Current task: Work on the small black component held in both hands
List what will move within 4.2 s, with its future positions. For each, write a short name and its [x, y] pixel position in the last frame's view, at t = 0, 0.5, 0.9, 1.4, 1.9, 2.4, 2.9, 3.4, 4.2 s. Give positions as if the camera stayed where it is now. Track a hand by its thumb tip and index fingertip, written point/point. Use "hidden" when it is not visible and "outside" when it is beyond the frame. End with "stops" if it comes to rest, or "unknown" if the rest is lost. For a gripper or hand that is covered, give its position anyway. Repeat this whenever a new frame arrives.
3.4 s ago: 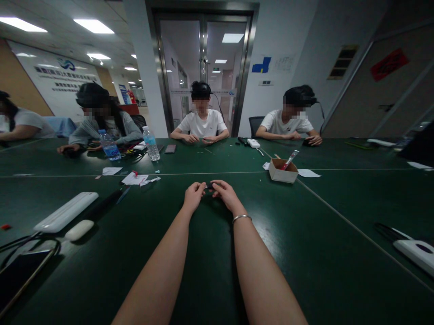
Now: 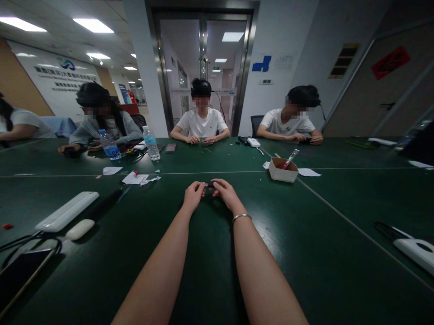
left hand: [206, 183]/[206, 187] [200, 180]/[201, 189] [201, 181]/[202, 190] [202, 181]/[203, 190] [202, 181]/[203, 193] [200, 180]/[202, 194] [200, 180]/[202, 193] [202, 181]/[203, 193] [205, 185]/[202, 177]

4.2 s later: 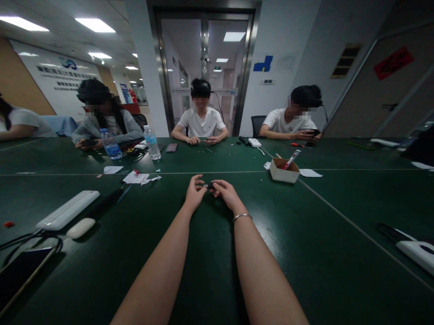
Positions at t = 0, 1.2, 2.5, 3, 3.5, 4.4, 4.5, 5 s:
left hand: [206, 185]/[202, 177] [207, 186]/[205, 181] [206, 181]/[206, 189] [207, 183]/[205, 185] [206, 182]/[205, 187] [205, 180]/[205, 189] [207, 183]/[204, 186] [205, 180]/[206, 189]

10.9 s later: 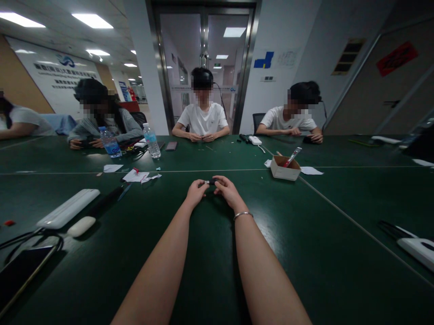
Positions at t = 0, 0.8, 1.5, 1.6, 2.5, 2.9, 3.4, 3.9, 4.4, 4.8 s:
left hand: [209, 183]/[208, 184] [207, 180]/[207, 186] [207, 180]/[207, 186] [205, 178]/[208, 187] [208, 182]/[207, 187] [208, 186]/[208, 184] [209, 181]/[207, 184] [202, 176]/[206, 187] [207, 180]/[206, 182] [207, 184]/[205, 177]

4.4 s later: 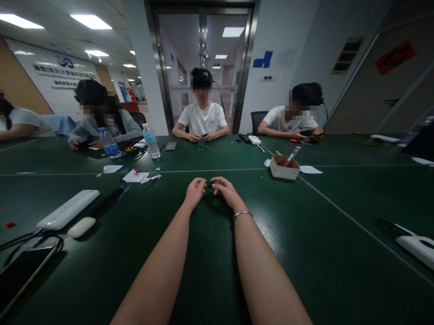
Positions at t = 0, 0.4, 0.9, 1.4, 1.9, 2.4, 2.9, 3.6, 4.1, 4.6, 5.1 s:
left hand: [207, 180]/[206, 182] [207, 184]/[205, 177] [204, 178]/[208, 182] [207, 184]/[206, 178] [204, 178]/[205, 180] [207, 182]/[208, 183] [209, 184]/[208, 180] [206, 179]/[206, 187] [204, 179]/[204, 188] [201, 179]/[201, 188] [199, 175]/[204, 187]

